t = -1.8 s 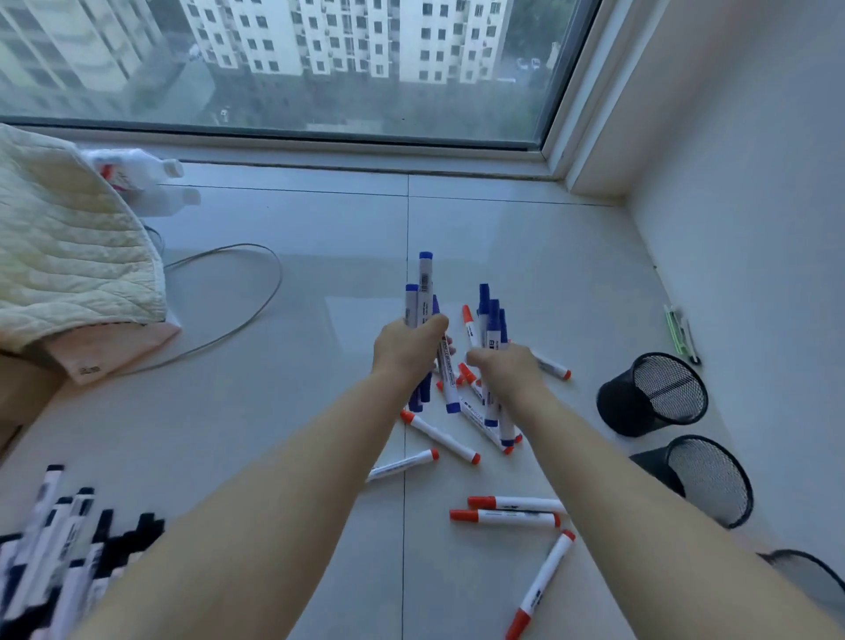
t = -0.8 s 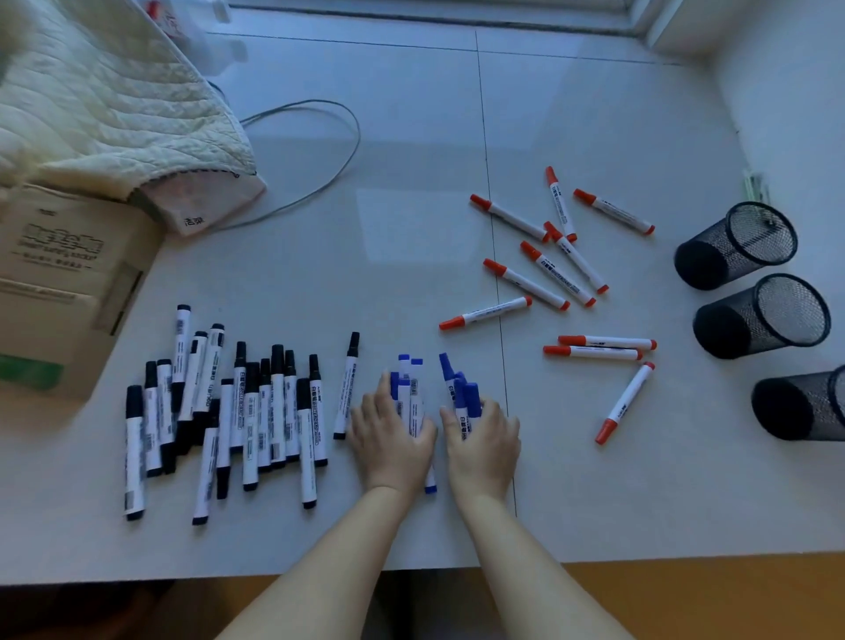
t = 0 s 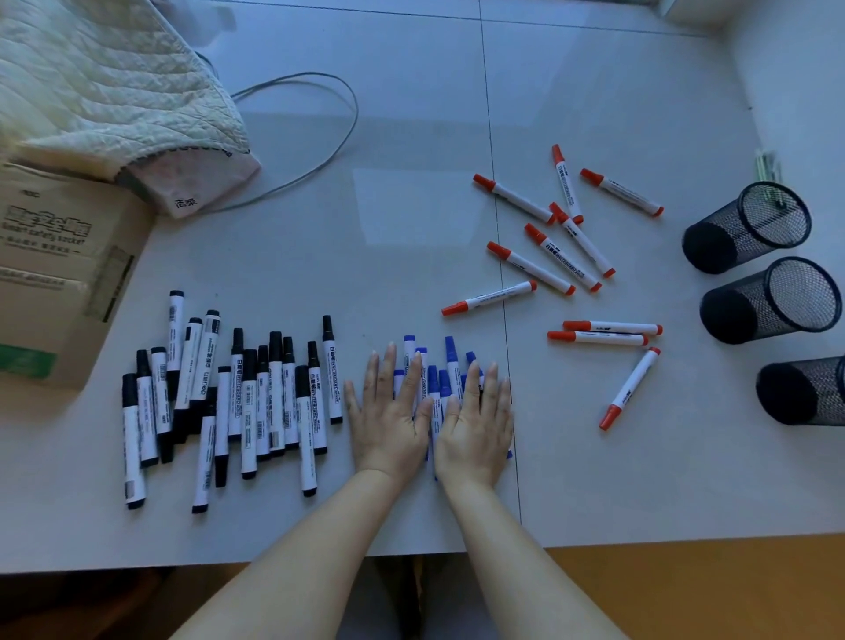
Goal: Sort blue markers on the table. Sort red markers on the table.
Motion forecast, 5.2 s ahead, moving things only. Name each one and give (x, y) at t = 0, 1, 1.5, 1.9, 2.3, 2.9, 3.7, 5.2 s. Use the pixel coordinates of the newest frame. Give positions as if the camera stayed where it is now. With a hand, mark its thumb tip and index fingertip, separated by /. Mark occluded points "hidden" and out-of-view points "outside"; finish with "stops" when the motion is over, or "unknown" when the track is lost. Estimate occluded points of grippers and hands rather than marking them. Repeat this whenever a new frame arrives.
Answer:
bunch of blue markers: (412, 402) (437, 412) stops
bunch of blue markers: (462, 399) (405, 408) stops
bunch of red markers: (488, 298) (493, 294) (500, 279) (489, 265) (495, 258) (525, 254) (519, 194) (562, 312)
bunch of red markers: (630, 388) (628, 387) (637, 359) (611, 342) (617, 314) (577, 244) (610, 182) (610, 301)
left hand: (425, 391)/(411, 351) (493, 304)/(491, 271) (508, 279)/(500, 280) (531, 257)/(488, 269) (513, 260)/(492, 270) (542, 260)/(524, 265) (522, 200)/(505, 196) (573, 316)/(546, 307)
right hand: (454, 395)/(484, 362) (631, 382)/(650, 359) (640, 366)/(641, 355) (603, 342)/(601, 323) (624, 323)/(639, 318) (579, 247)/(585, 246) (620, 191)/(627, 189) (612, 302)/(633, 300)

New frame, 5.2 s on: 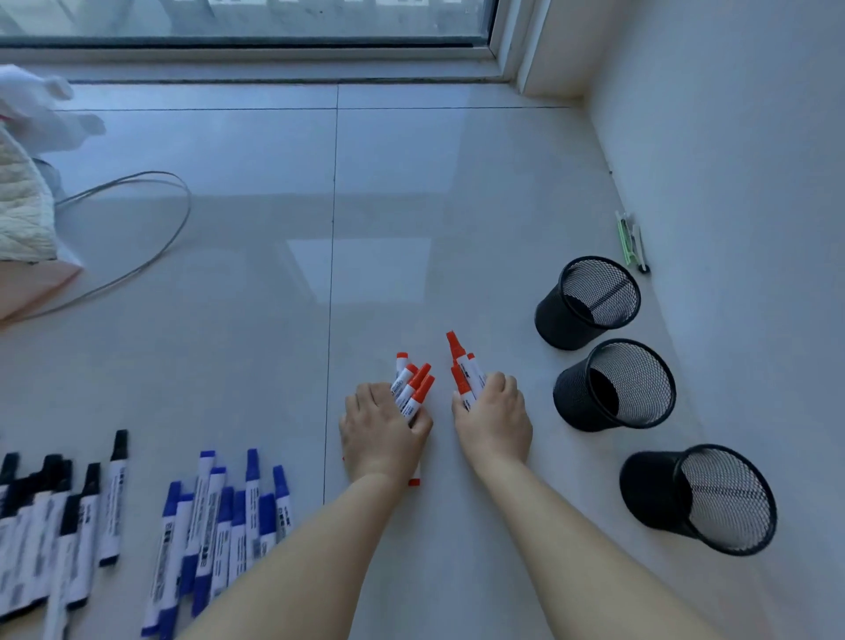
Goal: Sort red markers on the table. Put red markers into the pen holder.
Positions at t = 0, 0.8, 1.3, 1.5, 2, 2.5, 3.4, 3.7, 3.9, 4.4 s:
black mesh pen holder: (588, 302) (588, 302) (588, 302) (588, 302) (588, 302) (586, 300) (325, 313) (300, 333) (294, 339) (279, 372)
black mesh pen holder: (614, 385) (614, 385) (614, 385) (614, 385) (614, 385) (613, 379) (431, 318) (413, 337) (402, 348) (401, 363)
bunch of red markers: (407, 402) (412, 481) (418, 495) (426, 514) (411, 533) stops
bunch of red markers: (470, 383) (473, 487) (476, 494) (477, 505) (490, 519) stops
left hand: (412, 408)/(387, 398) (425, 491)/(384, 445) (424, 478)/(419, 433) (435, 500)/(425, 453) (496, 405)/(480, 354) (569, 345)/(544, 269) (348, 352)/(302, 317) (322, 375)/(277, 330) (315, 380)/(268, 338) (281, 458)/(251, 420)
right hand: (457, 389)/(486, 383) (450, 500)/(499, 468) (457, 493)/(485, 448) (459, 502)/(484, 460) (549, 452)/(615, 447) (554, 388)/(624, 384) (400, 343)/(447, 309) (386, 358)/(432, 323) (378, 366)/(425, 333) (473, 442)/(493, 407)

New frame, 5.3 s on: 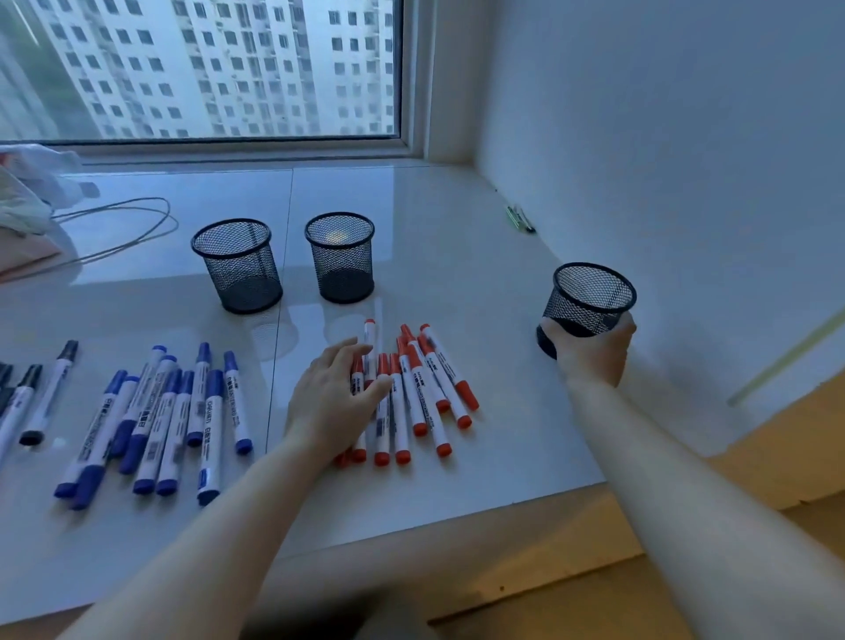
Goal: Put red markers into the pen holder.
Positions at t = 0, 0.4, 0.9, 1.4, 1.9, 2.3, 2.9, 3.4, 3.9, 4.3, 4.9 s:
black mesh pen holder: (586, 310) (498, 279) (440, 268) stops
bunch of red markers: (360, 393) (360, 393) (360, 393) (356, 395) (349, 394) (347, 391) (336, 378) (326, 366) (366, 284) (377, 217) (394, 167)
bunch of red markers: (436, 375) (436, 375) (436, 375) (436, 373) (438, 372) (449, 359) (455, 349) (487, 312) (493, 179) (494, 184) (476, 228)
left hand: (388, 371)/(369, 340) (387, 375)/(372, 341) (388, 374)/(374, 342) (366, 364)/(326, 341) (364, 368)/(319, 366) (355, 370)/(317, 364) (344, 374)/(322, 373) (340, 363)/(322, 362) (365, 298)/(357, 298) (400, 223)/(377, 241) (417, 150)/(409, 167)
right hand: (543, 317)/(613, 307) (468, 292)/(519, 273) (416, 286)/(461, 264) (425, 342)/(449, 343) (424, 353)/(452, 343) (440, 354)/(458, 345) (446, 367)/(457, 362) (462, 322)/(471, 323) (470, 173)/(470, 181) (469, 176)/(463, 185) (460, 233)/(453, 237)

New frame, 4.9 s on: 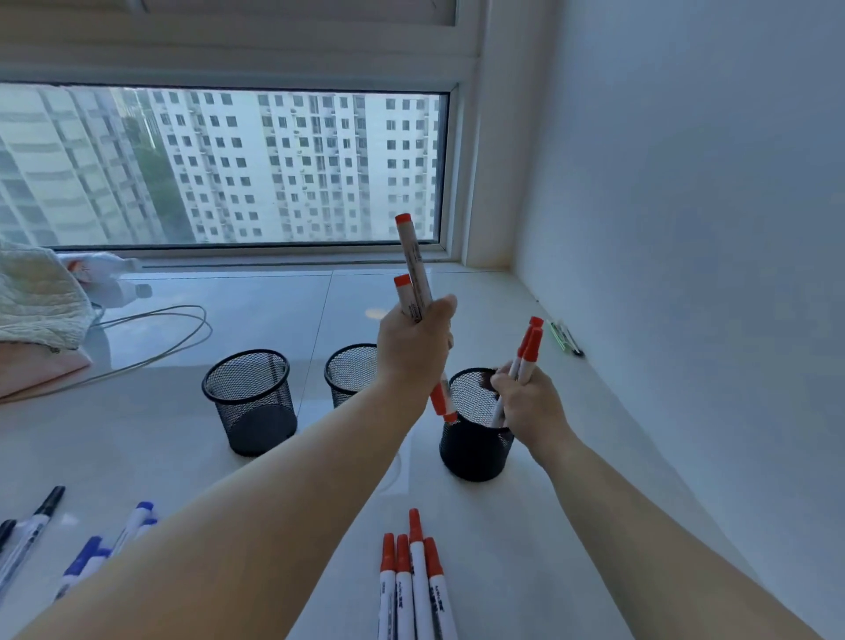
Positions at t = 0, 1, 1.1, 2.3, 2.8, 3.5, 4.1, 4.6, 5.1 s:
bunch of red markers: (422, 323) (450, 372) (451, 373) (458, 441) stops
bunch of red markers: (516, 376) (516, 389) (510, 406) (499, 424) stops
pair of red markers: (396, 587) (396, 587) (396, 587) (396, 587) (393, 629) (373, 555) (381, 508) (416, 362) (451, 382)
pair of red markers: (430, 581) (430, 581) (430, 581) (430, 581) (452, 563) (560, 459) (538, 386) (517, 396) (518, 398)
left hand: (450, 299)/(440, 320) (469, 359)/(464, 381) (470, 360)/(465, 380) (406, 518)/(379, 498) (400, 586)/(360, 565) (372, 527)/(368, 543) (400, 472)/(387, 495) (420, 329)/(426, 341) (462, 349)/(466, 352)
right hand: (497, 375)/(489, 379) (497, 383)/(498, 390) (498, 385)/(503, 389) (458, 517)/(457, 512) (437, 555)/(459, 535) (522, 411)/(532, 441) (526, 343)/(528, 360) (493, 380)/(499, 391) (511, 375)/(499, 389)

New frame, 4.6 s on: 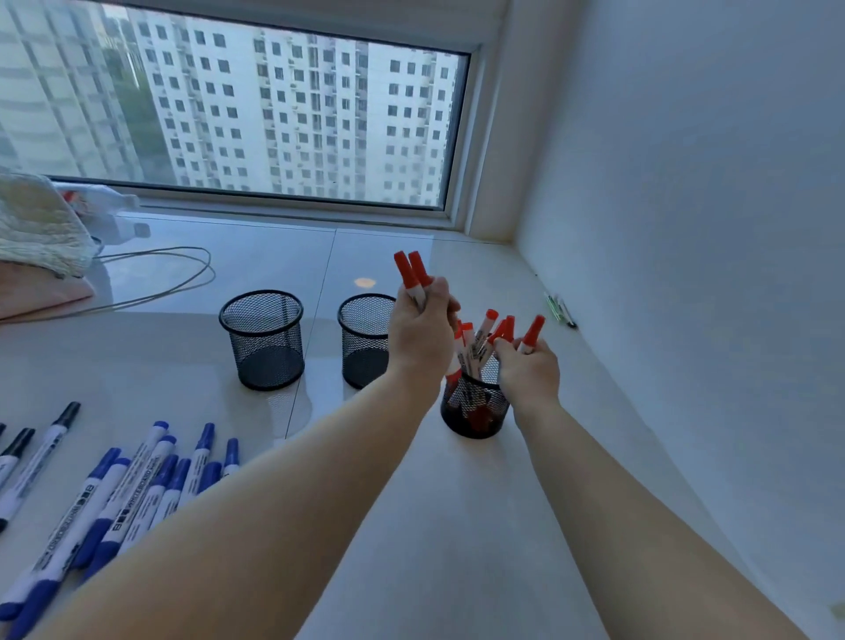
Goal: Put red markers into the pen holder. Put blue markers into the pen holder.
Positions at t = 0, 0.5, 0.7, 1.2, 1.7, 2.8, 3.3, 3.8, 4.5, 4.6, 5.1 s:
bunch of blue markers: (77, 528) (77, 528) (77, 528) (77, 528) (77, 528) (136, 489) (132, 489) (124, 489) (127, 460) (136, 439) (231, 345)
bunch of blue markers: (211, 465) (211, 465) (211, 465) (211, 465) (211, 465) (224, 515) (235, 495) (270, 470) (272, 489) (279, 481) (379, 342)
pair of red markers: (430, 310) (456, 335) (464, 345) (485, 362) (489, 376) hidden hidden hidden hidden hidden hidden
pair of red markers: (519, 352) (518, 354) (522, 355) (548, 369) (547, 372) hidden hidden hidden hidden hidden hidden
left hand: (438, 278)/(445, 288) (473, 303)/(477, 305) (489, 321)/(485, 323) (502, 328)/(506, 322) (503, 347)/(505, 355) (121, 469)/(99, 457) (127, 473)/(82, 458) (112, 495)/(72, 484) (120, 434)/(107, 444) (138, 409)/(125, 421) (252, 311)/(234, 336)
right hand: (497, 336)/(502, 346) (515, 332)/(502, 344) (518, 333)/(505, 347) (542, 341)/(548, 354) (550, 356)/(547, 348) (197, 482)/(249, 457) (208, 470)/(262, 448) (235, 469)/(276, 448) (240, 470)/(261, 496) (250, 471)/(265, 486) (351, 336)/(354, 349)

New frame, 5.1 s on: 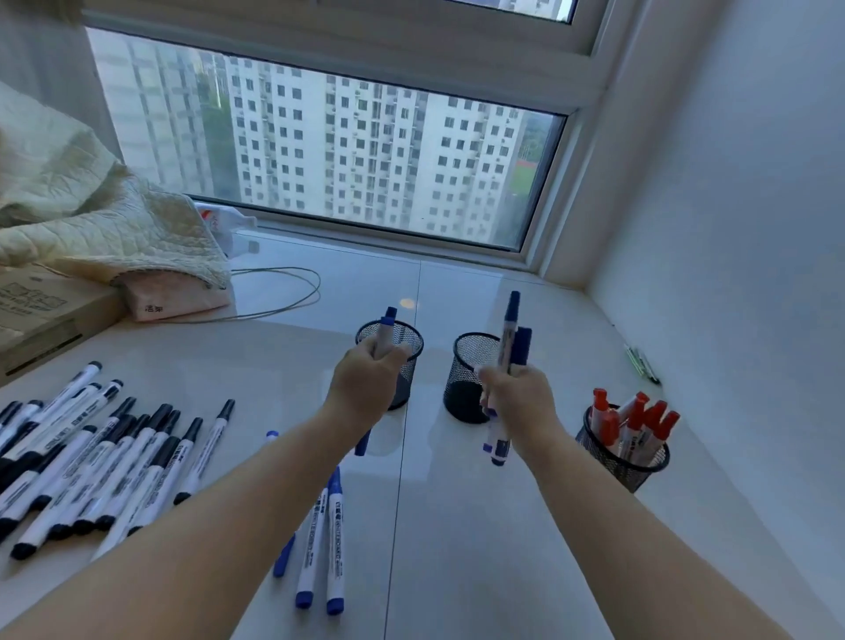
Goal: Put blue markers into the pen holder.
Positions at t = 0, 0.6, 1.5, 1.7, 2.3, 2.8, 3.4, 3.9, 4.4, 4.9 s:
black mesh pen holder: (473, 376) (473, 376) (481, 452) (482, 454) (489, 458) stops
bunch of blue markers: (376, 369) (415, 328) (457, 378) (460, 396) (478, 439) stops
bunch of blue markers: (507, 383) (512, 336) (527, 415) (525, 423) (514, 450) stops
pair of blue markers: hidden hidden (288, 496) (288, 496) (288, 496) (288, 496) (268, 495) (282, 503) (384, 426) (458, 368)
pair of blue markers: (323, 544) (323, 544) (323, 544) (323, 544) (323, 544) (323, 544) (351, 499) (417, 557) (567, 368) (523, 397)
left hand: (402, 343)/(391, 364) (432, 297)/(430, 323) (467, 339)/(470, 371) (475, 363)/(473, 394) (474, 374)/(482, 374) (315, 445)/(299, 428) (288, 474)/(260, 454) (294, 485)/(276, 481) (397, 411)/(397, 421) (478, 328)/(470, 371)
right hand: (479, 374)/(487, 386) (490, 316)/(494, 325) (524, 382)/(524, 401) (525, 394)/(529, 407) (535, 397)/(545, 390) (405, 465)/(404, 448) (339, 481)/(362, 466) (383, 536)/(383, 531) (571, 310)/(551, 358) (505, 361)/(505, 390)

